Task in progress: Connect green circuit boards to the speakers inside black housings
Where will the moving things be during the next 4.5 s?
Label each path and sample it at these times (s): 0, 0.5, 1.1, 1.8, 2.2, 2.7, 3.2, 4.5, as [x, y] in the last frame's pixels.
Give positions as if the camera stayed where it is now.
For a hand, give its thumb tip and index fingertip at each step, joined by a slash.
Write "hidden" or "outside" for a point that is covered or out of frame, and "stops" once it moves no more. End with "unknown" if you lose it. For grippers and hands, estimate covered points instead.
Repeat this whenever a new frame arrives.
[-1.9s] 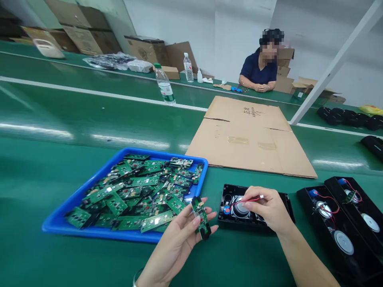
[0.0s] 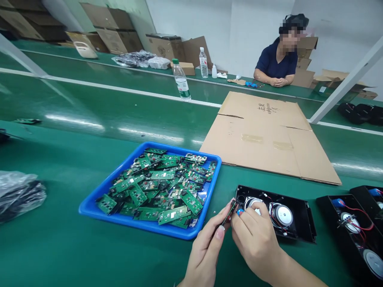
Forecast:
green circuit board: [228, 215] [234, 236] [248, 228] [254, 218] [255, 213] [256, 218] [256, 221] [260, 213]
left hand: [222, 225]/[230, 207] [244, 242]/[238, 226] [257, 233]/[251, 220] [262, 222]/[257, 211] [261, 216]/[257, 204] [260, 222]/[261, 210] [257, 225]/[265, 213] [262, 219]/[262, 206]
right hand: [235, 221]/[229, 226] [280, 211]/[280, 220] [282, 214]/[270, 217] [279, 205]/[274, 202] [275, 210]/[269, 215] [269, 214]/[266, 221] [269, 216]/[265, 226] [272, 216]/[264, 219]

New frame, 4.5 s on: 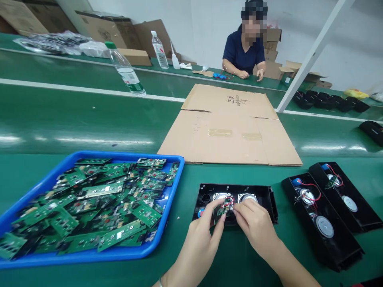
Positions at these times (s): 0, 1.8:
right hand: [235, 209]/[230, 213] [232, 220]/[234, 202]

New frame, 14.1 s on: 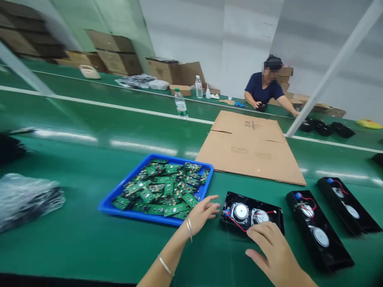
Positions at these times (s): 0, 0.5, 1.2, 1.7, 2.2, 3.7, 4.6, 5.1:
green circuit board: hidden hidden [193, 209] [215, 210] [214, 209] [228, 231] [236, 212] [239, 216]
left hand: [218, 203]/[218, 197] [152, 175]/[151, 174] [197, 203]/[198, 203] [216, 210]/[220, 207] [214, 209]/[213, 204] [232, 235]/[231, 223] [241, 217]/[239, 207] [239, 220]/[244, 210]

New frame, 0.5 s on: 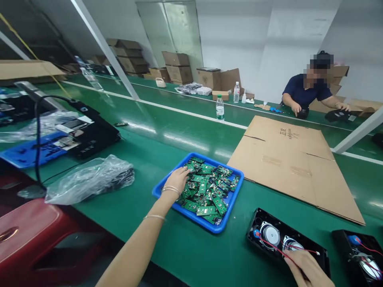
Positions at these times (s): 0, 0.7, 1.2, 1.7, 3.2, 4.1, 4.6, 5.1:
green circuit board: hidden [225, 220] [247, 228] [246, 226] [260, 259] [270, 238] [273, 243] [271, 243]
left hand: [193, 173]/[192, 172] [230, 215]/[230, 214] [250, 231]/[252, 225] [247, 228]/[244, 219] [265, 267]/[262, 250] [276, 247]/[272, 232] [272, 249]/[279, 238] [272, 247]/[279, 238]

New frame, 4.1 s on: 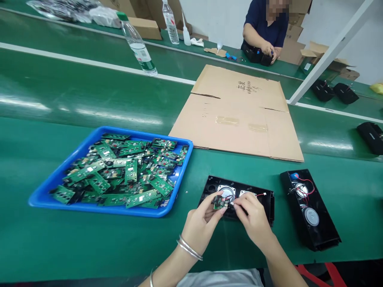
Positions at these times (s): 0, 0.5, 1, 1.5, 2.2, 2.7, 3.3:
left hand: [225, 209]/[224, 195] [223, 211]/[231, 198] [223, 210]/[230, 199] [226, 212]/[234, 205] [225, 205]/[222, 195] [227, 205]/[226, 194] [226, 207]/[230, 197]
right hand: [236, 203]/[231, 206] [231, 206]/[228, 210] [232, 203]/[230, 210] [230, 204]/[230, 208] [254, 201]/[249, 205] [236, 204]/[230, 208] [233, 202]/[231, 207]

